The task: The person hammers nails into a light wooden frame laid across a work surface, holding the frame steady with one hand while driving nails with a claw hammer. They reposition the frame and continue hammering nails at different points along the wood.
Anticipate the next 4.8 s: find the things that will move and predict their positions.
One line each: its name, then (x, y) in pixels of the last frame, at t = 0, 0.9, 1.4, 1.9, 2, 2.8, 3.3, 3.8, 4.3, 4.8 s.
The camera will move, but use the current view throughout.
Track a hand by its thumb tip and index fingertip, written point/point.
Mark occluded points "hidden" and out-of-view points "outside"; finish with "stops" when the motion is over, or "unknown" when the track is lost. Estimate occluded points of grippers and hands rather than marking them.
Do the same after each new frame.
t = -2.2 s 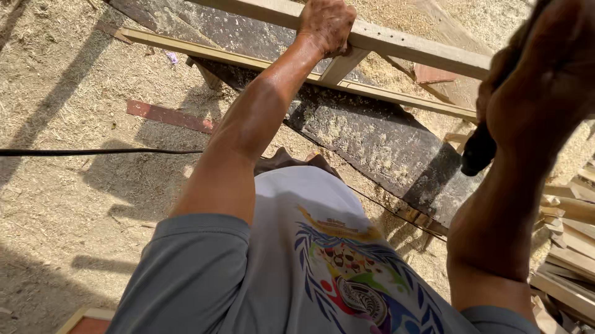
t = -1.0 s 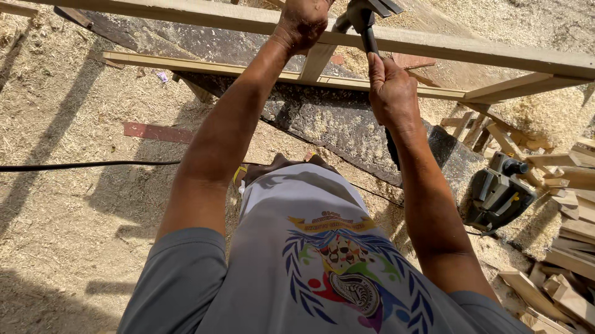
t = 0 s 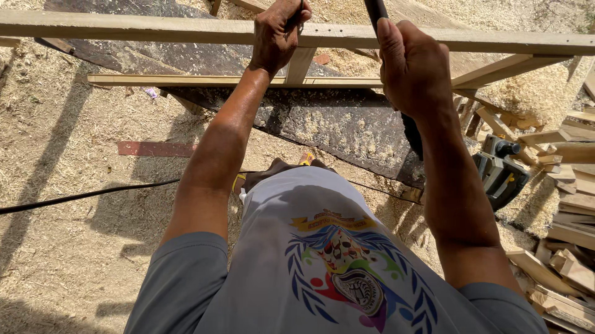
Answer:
black claw hammer: (389, 46) (397, 30) (429, 29) (379, 38) (377, 39) (366, 48) stops
thin metal nail punch: (301, 16) (310, 8) (318, 19) (302, 11) (306, 13) stops
left hand: (307, 10)/(311, 13) (315, 16)/(316, 13) (316, 16)/(321, 17) (310, 16)/(309, 18) (313, 17)/(313, 18) (315, 20)/(313, 15) stops
right hand: (386, 26)/(384, 61) (407, 7)/(391, 39) (435, 4)/(423, 44) (373, 15)/(379, 50) (371, 23)/(378, 55) (354, 27)/(365, 54) (356, 27)/(368, 55) (358, 23)/(370, 53) outside/(385, 39) (375, 7)/(381, 46)

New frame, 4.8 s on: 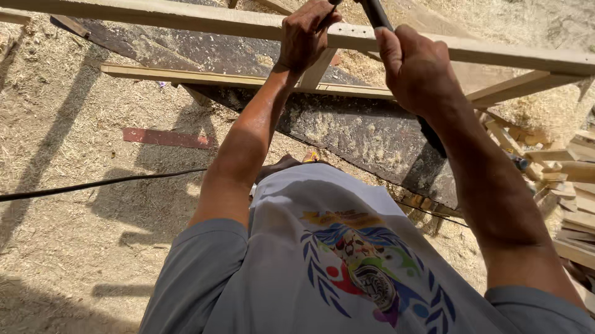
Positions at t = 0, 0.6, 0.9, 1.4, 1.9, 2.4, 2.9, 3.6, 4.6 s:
black claw hammer: (395, 51) (453, 34) (492, 45) (380, 48) (375, 50) (376, 49) (370, 56) (369, 58) (379, 59)
thin metal nail punch: (331, 13) (334, 15) (337, 20) (341, 13) (328, 16) (339, 16) (334, 24) (316, 31) hidden
left hand: (338, 15)/(338, 16) (340, 17)/(340, 15) (340, 24)/(339, 21) (347, 11)/(341, 21) (342, 10)/(344, 14) (334, 7)/outside (327, 12)/(332, 13) (325, 21)/(332, 16) outside
right hand: (406, 11)/(406, 51) (450, 5)/(446, 50) (456, 18)/(440, 60) (363, 33)/(375, 31) (357, 39)/(370, 42) (359, 36)/(367, 37) (352, 43)/(364, 44) (350, 48)/(360, 50) (361, 45)/(370, 47)

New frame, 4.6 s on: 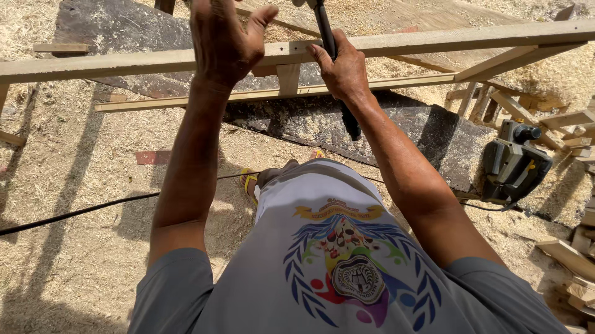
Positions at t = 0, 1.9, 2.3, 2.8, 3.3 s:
black claw hammer: (332, 56) (378, 96) (373, 112) (359, 109) (351, 93)
light wooden frame: (288, 79) (344, 51) (334, 42) (316, 47) (330, 47)
left hand: (267, 11)/outside (343, 16)/(340, 7) (339, 29)/(331, 7) (317, 34)/(302, 14) (330, 24)/(330, 7)
right hand: (311, 46)/(322, 46) (379, 97)/(373, 107) (374, 109)/(366, 120) (362, 105)/(357, 117) (353, 86)/(351, 98)

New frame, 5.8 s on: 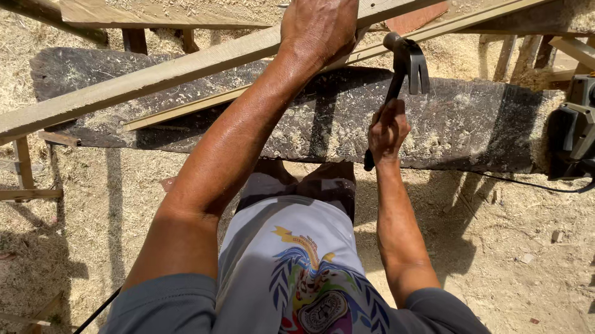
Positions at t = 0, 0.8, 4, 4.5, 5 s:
black claw hammer: (393, 93) (382, 90) (402, 93) (392, 79) (382, 111)
thin metal nail punch: hidden (286, 8) hidden (284, 5) (274, 1)
left hand: (358, 18)/(343, 4) outside unknown
right hand: (382, 96)/(385, 91) (377, 91)/(373, 94) (395, 104)/(394, 103) (378, 83)/(369, 93) (383, 105)/(387, 119)

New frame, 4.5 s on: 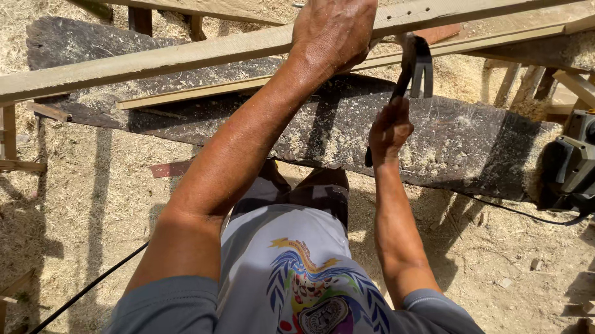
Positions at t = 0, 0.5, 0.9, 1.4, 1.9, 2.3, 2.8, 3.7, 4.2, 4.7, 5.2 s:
black claw hammer: (398, 93) (383, 122) stops
light wooden frame: (358, 51) (351, 51) (347, 51) (340, 45) (326, 94) (301, 125) (332, 136) (462, 187) (535, 225) outside outside
thin metal nail punch: (299, 6) (290, 0) outside (285, 79) (199, 73) hidden hidden hidden hidden hidden (535, 232)
small plywood piece, reddish on one side: hidden hidden hidden (311, 35) (218, 27) (237, 125) (249, 89) stops
right hand: (384, 96)/(374, 104) (386, 118)/(388, 132) (405, 70)/(435, 52) outside (570, 21)/outside (564, 140)/(591, 137) (467, 206)/(514, 212) (473, 201)/(496, 192) (520, 224)/(539, 216) (556, 239)/(575, 224) (563, 225)/(537, 192)

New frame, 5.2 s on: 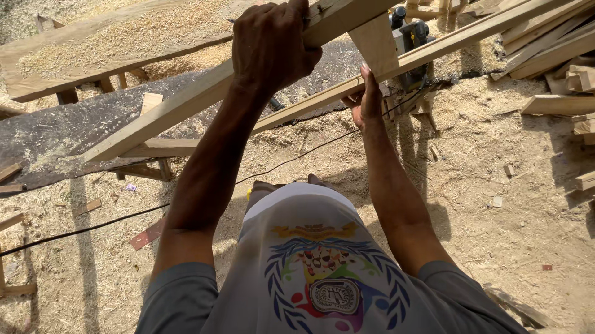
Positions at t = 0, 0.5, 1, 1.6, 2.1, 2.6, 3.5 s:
black claw hammer: (275, 104) (275, 104) (275, 104) (273, 100) (232, 87) (227, 70) (221, 75)
light wooden frame: (374, 45) (262, 25) (162, 16) (177, 21) (184, 25) (182, 17) (175, 17)
thin metal nail punch: (232, 20) (137, 24) (70, 26) hidden hidden hidden hidden
left hand: (310, 37)/(300, 17) (186, 24)/(171, 8) (114, 18)/(114, 19) (160, 23)/(146, 5) (147, 49)/(135, 47) (158, 32)/(142, 37) (161, 8)/(140, 9)
right hand: (366, 65)/(361, 65) (258, 47)/(250, 68) (183, 56)/(196, 67) (251, 91)/(260, 76) (208, 73)/(218, 79) (196, 56)/(208, 67) (180, 56)/(200, 73)

